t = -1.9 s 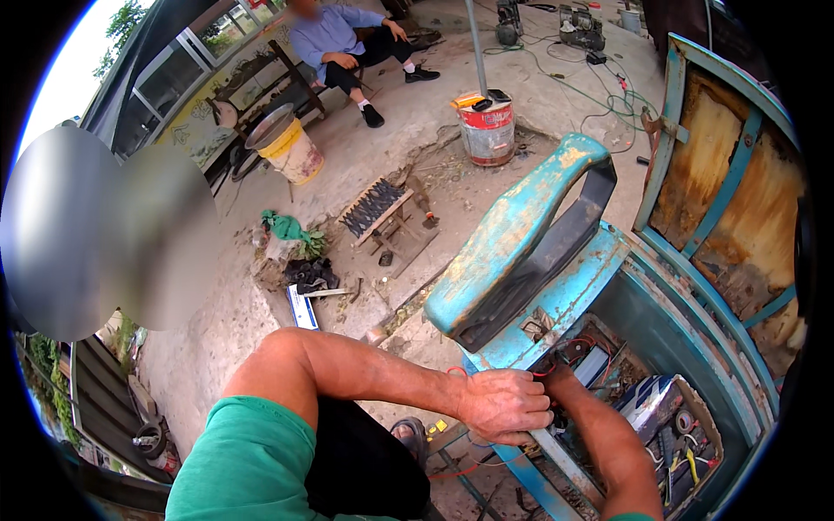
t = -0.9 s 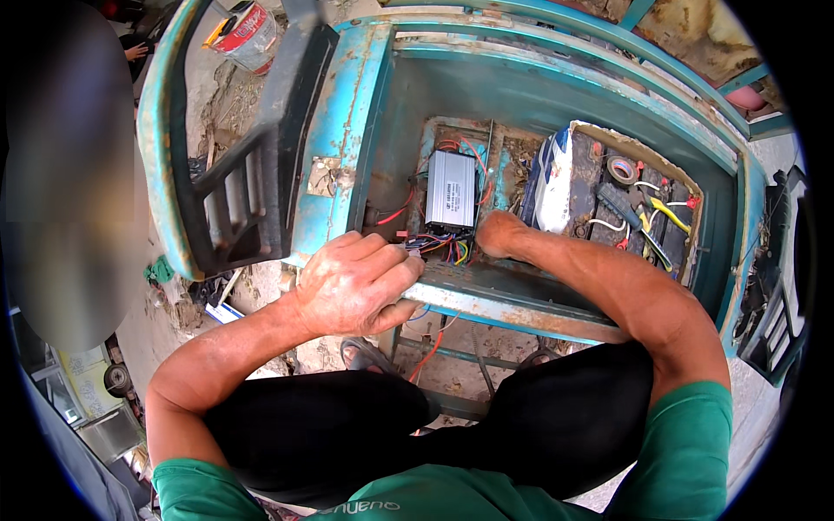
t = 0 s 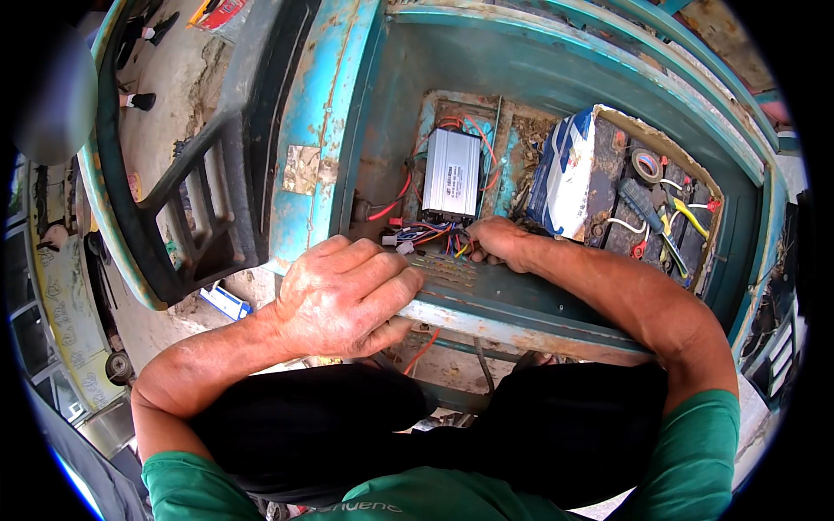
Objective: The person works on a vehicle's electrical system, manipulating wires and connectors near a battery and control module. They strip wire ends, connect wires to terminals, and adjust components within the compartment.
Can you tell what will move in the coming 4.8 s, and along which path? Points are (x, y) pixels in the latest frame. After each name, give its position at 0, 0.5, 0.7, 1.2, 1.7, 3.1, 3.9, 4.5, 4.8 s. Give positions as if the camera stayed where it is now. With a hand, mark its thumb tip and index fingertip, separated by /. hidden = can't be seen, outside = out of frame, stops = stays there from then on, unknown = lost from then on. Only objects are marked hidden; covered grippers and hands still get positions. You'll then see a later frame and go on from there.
left hand: (393, 316)/(415, 275) (392, 315)/(417, 275) (395, 319)/(416, 276) (449, 232)/(447, 222) (463, 168)/(429, 146) (475, 164)/(449, 147) (467, 164)/(442, 147) (460, 163)/(429, 155) (456, 162)/(427, 154)
right hand: (465, 238)/(465, 246) (454, 241)/(454, 238) (454, 245)/(458, 241) (457, 242)/(453, 234) (464, 235)/(459, 243) (470, 249)/(468, 231) stops

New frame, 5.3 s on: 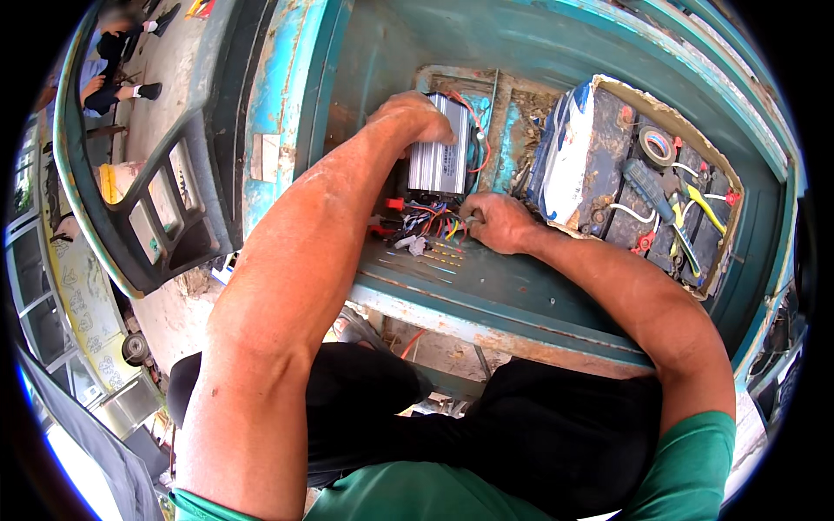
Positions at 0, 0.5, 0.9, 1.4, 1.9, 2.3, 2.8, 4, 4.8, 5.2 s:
silver controller box with wires: (440, 152) (437, 154) (444, 152) (446, 152) (449, 153) (449, 152) (464, 149) (441, 150) stops
cable with large white plug: hidden hidden hidden hidden hidden hidden hidden (455, 84) (309, 37) (255, 139)
small white wire connector: hidden (480, 218) (491, 229) (490, 227) (494, 226) (476, 215) (475, 213) (471, 212) (477, 195) (493, 187)
left hand: (452, 140)/(422, 134) (448, 140)/(419, 129) (455, 142)/(426, 133) (455, 140)/(428, 134) (459, 142)/(428, 133) (474, 132)/(442, 131) (495, 124)/(464, 136) (472, 82)/(447, 75) (308, 99)/(328, 89) (291, 194)/(313, 181)
right hand: (474, 225)/(467, 217) (476, 206)/(474, 210) (491, 236)/(488, 226) (484, 230)/(497, 235) (480, 227)/(495, 226) (471, 226)/(481, 223) (473, 226)/(489, 223) (470, 229)/(484, 227) (469, 208)/(471, 202) (481, 196)/(482, 202)

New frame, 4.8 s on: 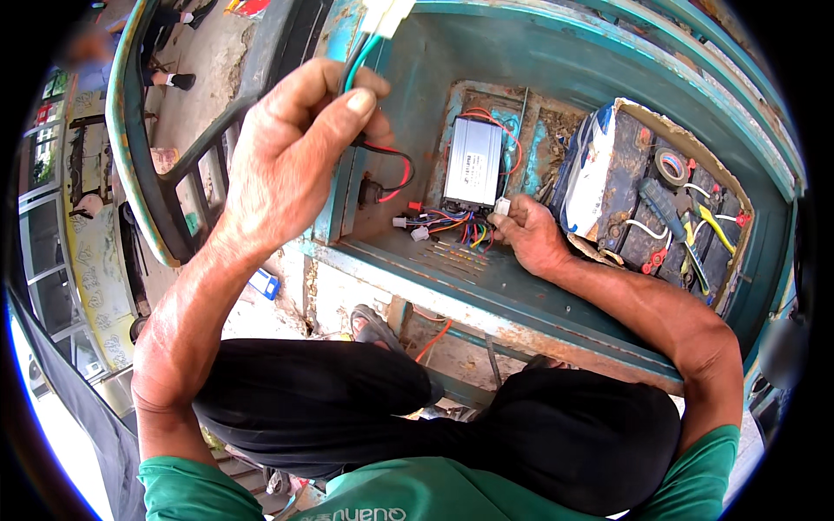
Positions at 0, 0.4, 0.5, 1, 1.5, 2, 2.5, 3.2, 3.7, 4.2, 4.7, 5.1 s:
cable with large white plug: (370, 46) (312, 130) (295, 148) (286, 143) (290, 144) (312, 152) (321, 163) (345, 174) (362, 166) (382, 163) (486, 58) (408, 182)
small white wire connector: (502, 207) (517, 201) (518, 200) (521, 219) (521, 224) (522, 226) (515, 234) (518, 230) (521, 216) (503, 229) (495, 233) (487, 234)
left hand: (367, 99)/(382, 94) (342, 182)/(360, 174) (337, 192)/(356, 185) (343, 193)/(362, 184) (344, 194)/(362, 186) (355, 197)/(370, 186) (357, 200)/(370, 188) (370, 205)/(377, 190) (380, 202)/(383, 191) (374, 183)/(383, 177) (455, 97)/(442, 83) (496, 126)/(497, 119)
right hand: (494, 219)/(496, 214) (506, 209)/(506, 214) (506, 209)/(503, 215) (498, 224)/(496, 229) (498, 226)/(498, 236) (497, 229)/(496, 238) (490, 237)/(492, 241) (494, 232)/(491, 228) (494, 215)/(494, 220) (478, 231)/(487, 198) (474, 239)/(487, 196) (475, 244)/(481, 198)

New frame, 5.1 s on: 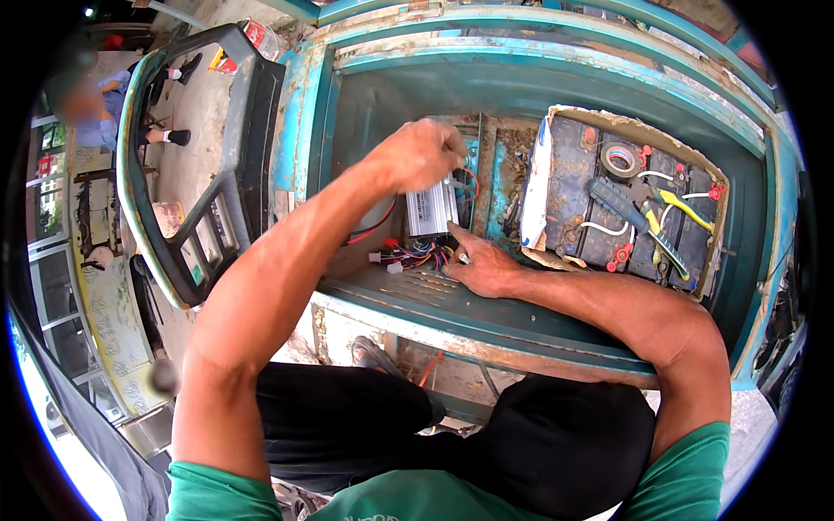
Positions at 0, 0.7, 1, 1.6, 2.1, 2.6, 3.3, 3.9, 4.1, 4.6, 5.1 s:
silver controller box with wires: (431, 202) (427, 192) (428, 191) (428, 198) (430, 203) (449, 197) (431, 204) (426, 204) (416, 197) stops
cable with large white plug: (378, 221) hidden hidden (381, 225) (383, 228) (378, 240) (386, 219) (400, 236) (398, 233) (395, 227) (393, 223)
left hand: (450, 157)/(452, 150) (473, 163)/(453, 157) (461, 167)/(453, 160) (448, 160)/(443, 160) (436, 163)/(433, 166) (424, 203)/(415, 206) (421, 148)/(425, 134) (426, 165)/(411, 176) (410, 220)/(402, 213) (427, 141)/(422, 121) (439, 148)/(430, 136)
right hand: (451, 269)/(454, 225) (457, 278)/(455, 230) (455, 278)/(453, 231) (448, 269)/(448, 233) (447, 274)/(441, 240) (448, 250)/(456, 219) (444, 275)/(442, 222) (447, 274)/(444, 220) stops

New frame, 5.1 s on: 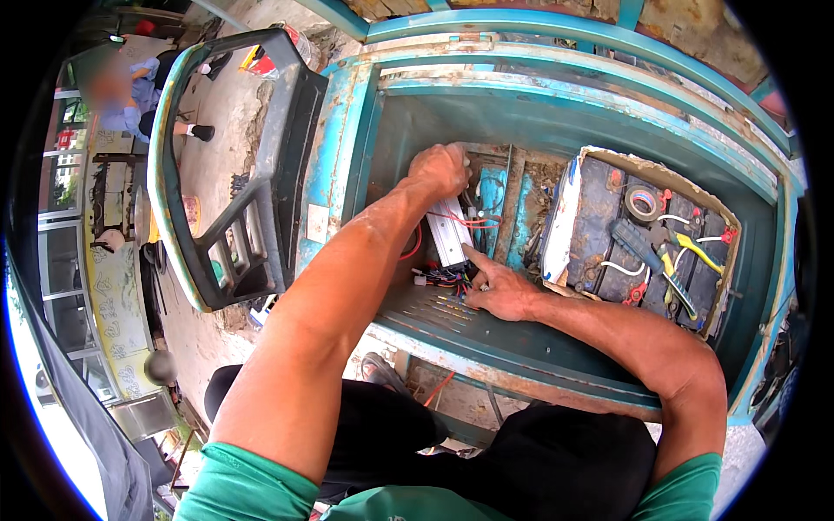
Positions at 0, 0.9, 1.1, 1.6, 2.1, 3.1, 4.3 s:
left hand: (468, 175)/(461, 161) (481, 212)/(470, 205) (487, 213)/(472, 209) (484, 215)/(470, 209) (477, 223)/(468, 213) (478, 229)/(476, 221) (469, 235)/(471, 235)

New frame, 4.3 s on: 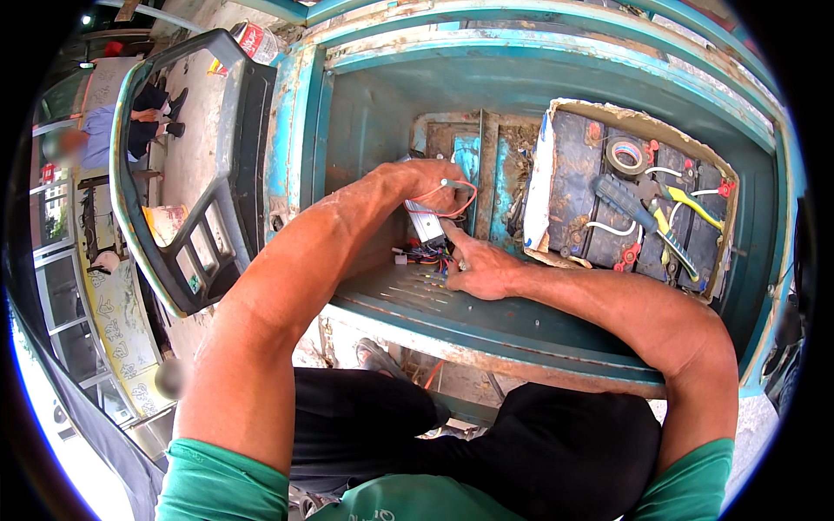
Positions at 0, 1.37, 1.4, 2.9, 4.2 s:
silver controller box with wires: (424, 219) (429, 212) (429, 211) (433, 220) (424, 198)
cable with large white plug: hidden hidden hidden (383, 253) (360, 137)
left hand: (447, 210)/(449, 209) (448, 174)/(454, 172) (447, 172)/(454, 171) (438, 207)/(428, 208) (369, 145)/(364, 118)

